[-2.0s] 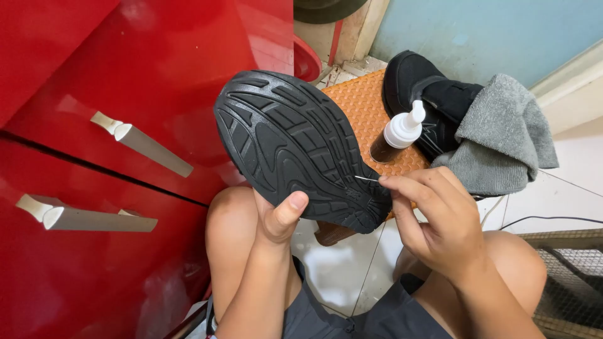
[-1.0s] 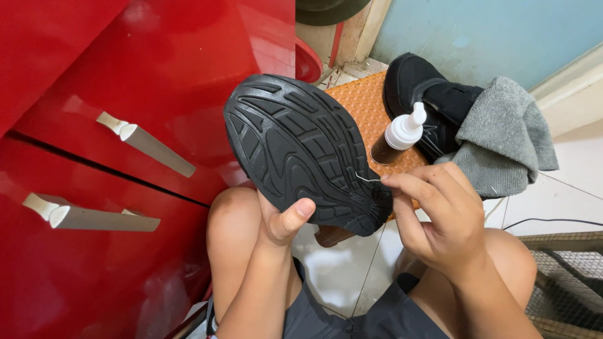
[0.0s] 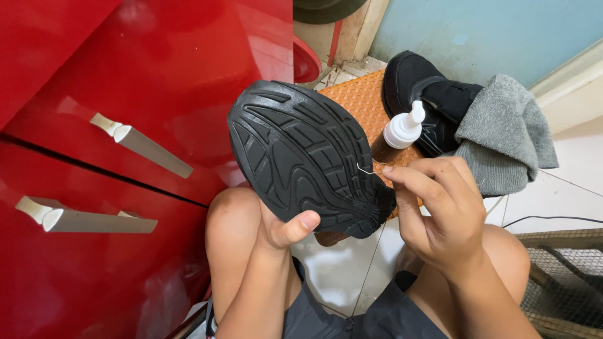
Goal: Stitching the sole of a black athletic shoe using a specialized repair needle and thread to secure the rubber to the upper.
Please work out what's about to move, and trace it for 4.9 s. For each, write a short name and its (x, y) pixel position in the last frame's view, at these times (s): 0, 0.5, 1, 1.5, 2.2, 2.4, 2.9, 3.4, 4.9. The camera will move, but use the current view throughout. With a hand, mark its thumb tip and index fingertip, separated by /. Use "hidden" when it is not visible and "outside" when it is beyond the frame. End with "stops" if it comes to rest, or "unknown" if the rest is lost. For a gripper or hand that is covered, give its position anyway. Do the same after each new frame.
black athletic shoe: (306, 159) (308, 161) (303, 157) (302, 154) (296, 156) (296, 156) (294, 153) (287, 151) (282, 145)
thin metal hooked needle: (380, 172) (399, 168) (403, 168) (399, 176) (397, 184) (387, 190) (372, 190) (360, 214) (371, 208)
left hand: (312, 213)/(305, 168) (310, 212)/(300, 161) (303, 196)/(291, 149) (310, 191)/(281, 135) (301, 191)/(270, 133) (304, 193)/(270, 135) (295, 192)/(274, 140) (284, 190)/(267, 140) (279, 184)/(275, 138)
right hand: (406, 176)/(391, 172) (418, 177)/(414, 170) (419, 174)/(415, 168) (416, 178)/(403, 173) (413, 186)/(400, 180) (403, 192)/(392, 187) (392, 195)/(377, 189) (383, 211)/(369, 217) (393, 204)/(378, 207)

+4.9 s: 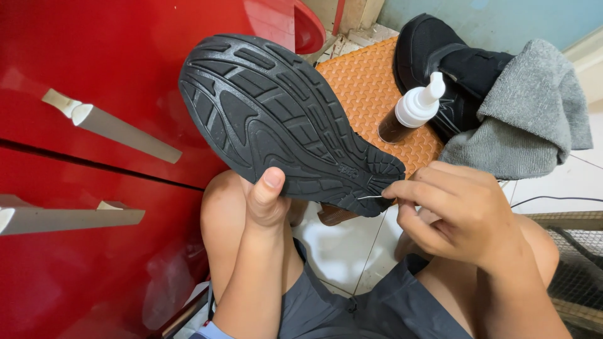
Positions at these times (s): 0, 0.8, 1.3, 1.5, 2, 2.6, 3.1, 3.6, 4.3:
right hand: (405, 192)/(389, 194) (409, 190)/(392, 192) (408, 192)/(388, 191) (407, 193)/(387, 194) (408, 192)/(389, 193) (408, 191)/(388, 190) (405, 196)/(386, 194) (403, 204)/(386, 203) (403, 206)/(387, 203)

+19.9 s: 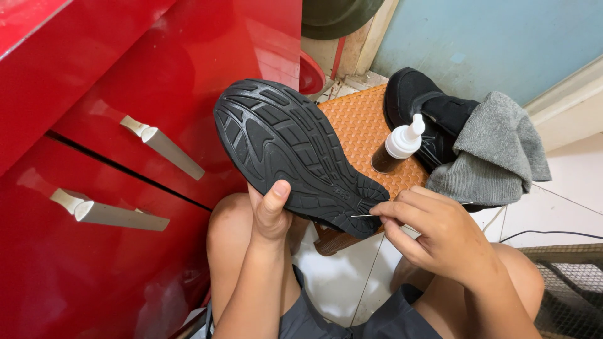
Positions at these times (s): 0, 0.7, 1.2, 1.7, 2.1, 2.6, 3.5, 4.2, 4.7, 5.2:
black athletic shoe: (293, 157) (292, 158) (281, 165) (298, 164) (294, 152) (292, 150) (298, 152) stops
thin metal hooked needle: (372, 215) (367, 219) (382, 214) (391, 205) (381, 203) (396, 201) stops
left hand: (283, 182)/(276, 144) (282, 182)/(271, 140) (260, 202)/(265, 158) (295, 205)/(272, 158) (283, 181)/(268, 144) (276, 178)/(266, 142) (277, 175)/(275, 140) stops
right hand: (386, 217)/(374, 213) (381, 221)/(369, 217) (396, 216)/(382, 212) (407, 208)/(392, 202) (395, 206)/(386, 199) (412, 206)/(403, 198) (411, 200)/(398, 194) stops

